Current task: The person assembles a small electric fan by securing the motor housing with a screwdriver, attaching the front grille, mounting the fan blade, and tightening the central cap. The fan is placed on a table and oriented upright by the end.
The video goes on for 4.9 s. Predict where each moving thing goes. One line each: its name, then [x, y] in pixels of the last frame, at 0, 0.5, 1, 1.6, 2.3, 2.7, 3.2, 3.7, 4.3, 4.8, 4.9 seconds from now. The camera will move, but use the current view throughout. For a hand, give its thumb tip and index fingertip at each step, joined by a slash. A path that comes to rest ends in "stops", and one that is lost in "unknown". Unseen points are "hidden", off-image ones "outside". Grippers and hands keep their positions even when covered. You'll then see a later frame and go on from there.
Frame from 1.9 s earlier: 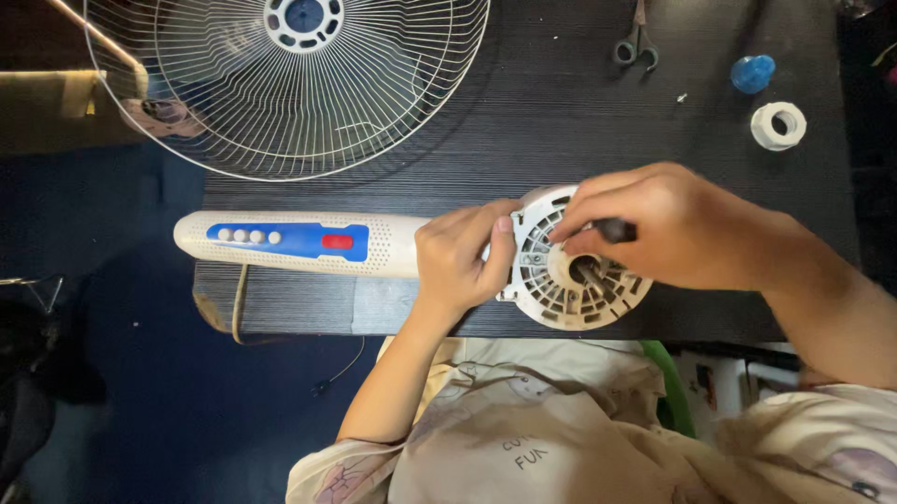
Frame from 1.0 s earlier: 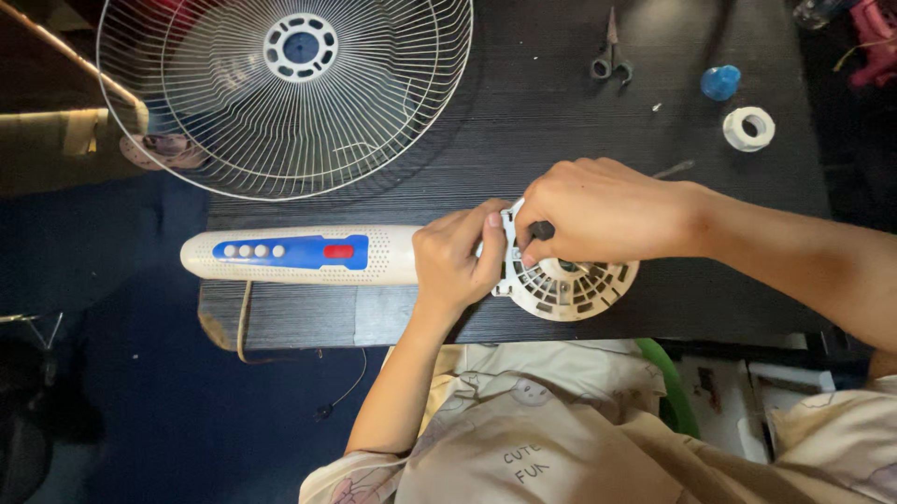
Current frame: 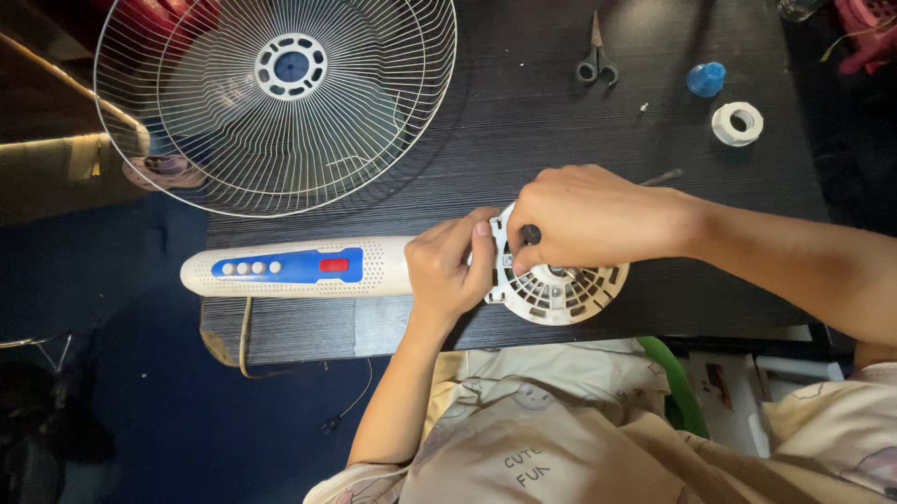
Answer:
black-handled screwdriver: [530, 235] [539, 186] [557, 267] hidden hidden hidden [529, 264] [536, 234] [545, 194] [556, 200] [563, 208]
left hand: [483, 218]/[495, 209] [487, 221]/[492, 210] [488, 214]/[498, 208] [487, 216]/[496, 210] [485, 216]/[497, 208] [485, 216]/[495, 208] [486, 212]/[493, 205] [491, 222]/[484, 222] [489, 196]/[493, 187] [562, 233]/[533, 194] [567, 230]/[553, 193]
right hand: [514, 274]/[520, 255] [497, 231]/[534, 214] [555, 169]/[591, 236] [523, 244]/[553, 279] [542, 238]/[550, 277] [546, 233]/[551, 268] [525, 303]/[506, 272] [529, 251]/[484, 231] [526, 224]/[527, 169] [548, 247]/[563, 190] [567, 236]/[587, 178]

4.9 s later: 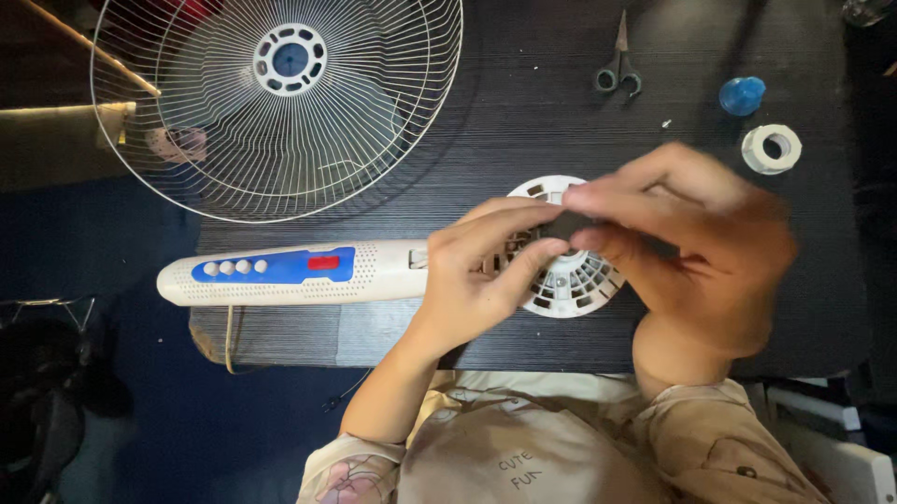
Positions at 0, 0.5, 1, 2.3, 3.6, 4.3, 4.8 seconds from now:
black-handled screwdriver: [563, 225] [549, 203] [514, 207] [562, 216] hidden [746, 80] [602, 225]
small silver screw: [666, 123] [666, 123] [666, 123] [666, 123] [666, 123] [591, 185] [544, 223]
left hand: [567, 246]/[556, 206] [544, 241]/[520, 190] [518, 230]/[519, 207] [539, 239]/[526, 207] [479, 212]/[487, 186] [475, 237]/[486, 215] [475, 237]/[483, 215]
right hand: [562, 258]/[589, 199] [522, 218]/[542, 157] [527, 224]/[542, 187] [546, 243]/[536, 185] [681, 125]/[700, 111] [681, 93]/[697, 93] [561, 239]/[547, 229]

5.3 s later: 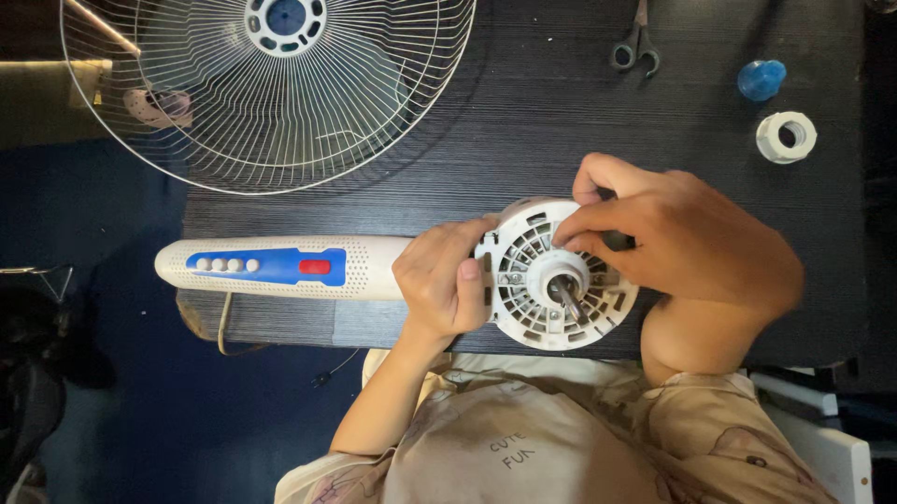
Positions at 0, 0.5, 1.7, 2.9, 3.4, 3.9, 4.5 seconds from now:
white fan body with motor housing: [388, 267] [388, 270] [390, 274] [390, 286] [403, 291] stops
black-handled screwdriver: [614, 239] [652, 212] [610, 256] [601, 180] [621, 177] [634, 182] [632, 185]
left hand: [477, 253]/[489, 223] [477, 252]/[490, 222] [478, 248]/[493, 221] [472, 202]/[489, 195] [601, 213]/[585, 154] [622, 219]/[617, 162] [603, 207]/[621, 166]
right hand: [582, 252]/[563, 239] [583, 226]/[592, 206] [724, 271]/[669, 282] [611, 182]/[639, 134] [638, 157]/[668, 123] [646, 165]/[695, 122] [609, 200]/[673, 137]

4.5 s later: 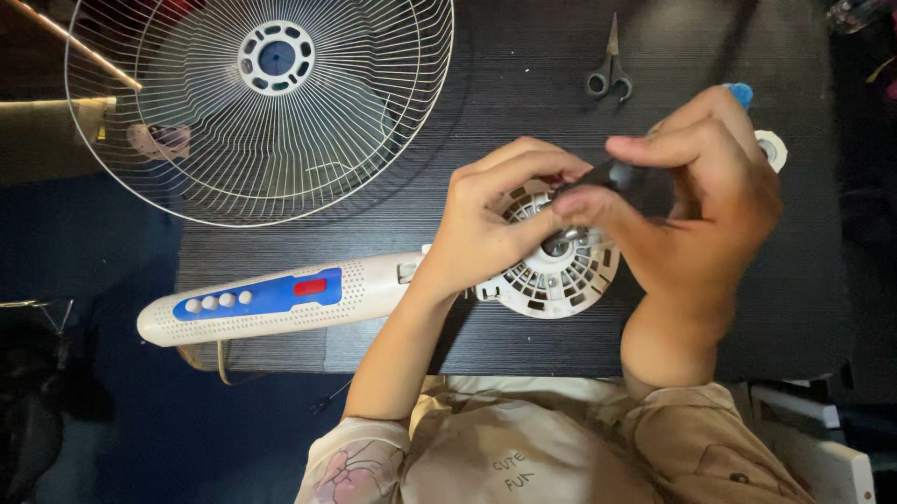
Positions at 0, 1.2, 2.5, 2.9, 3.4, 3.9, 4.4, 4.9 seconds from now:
black-handled screwdriver: [589, 183] [603, 155] [694, 113] hidden hidden hidden hidden hidden
white wire fan grille: [276, 57] [276, 57] [270, 35] [356, 1] [549, 214] [536, 222] [525, 240] [522, 255]
left hand: [568, 207]/[579, 169] [575, 200]/[590, 170] [330, 171]/[337, 145] [373, 335]/[382, 313] [406, 481]/[389, 476] [377, 477]/[368, 465] [389, 447]/[378, 444] [383, 478]/[375, 463]
right hand: [568, 196]/[616, 137] [593, 164]/[643, 138] [632, 122]/[631, 89] [617, 136]/[636, 86] outside outside/[873, 102] outside/[834, 139] outside/[843, 158]

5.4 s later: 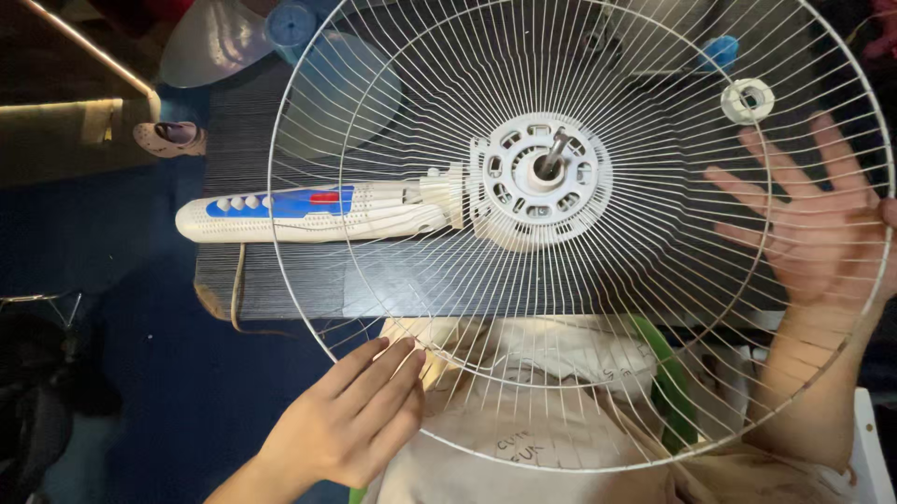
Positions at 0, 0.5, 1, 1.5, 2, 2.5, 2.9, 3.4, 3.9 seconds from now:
left hand: [410, 400]/[405, 387] [432, 411]/[435, 391] [437, 426]/[441, 400] [445, 424]/[459, 401] [448, 425]/[447, 398] [451, 350]/[431, 266] [535, 241]/[573, 120] [524, 247]/[559, 113] [537, 241]/[556, 114]
right hand: [886, 197]/[812, 117] [881, 178]/[807, 118] outside/[827, 88] [895, 123]/[804, 80] [868, 110]/[790, 80] [867, 104]/[790, 74] [840, 117]/[768, 94] [847, 142]/[776, 117] [836, 93]/[766, 83]

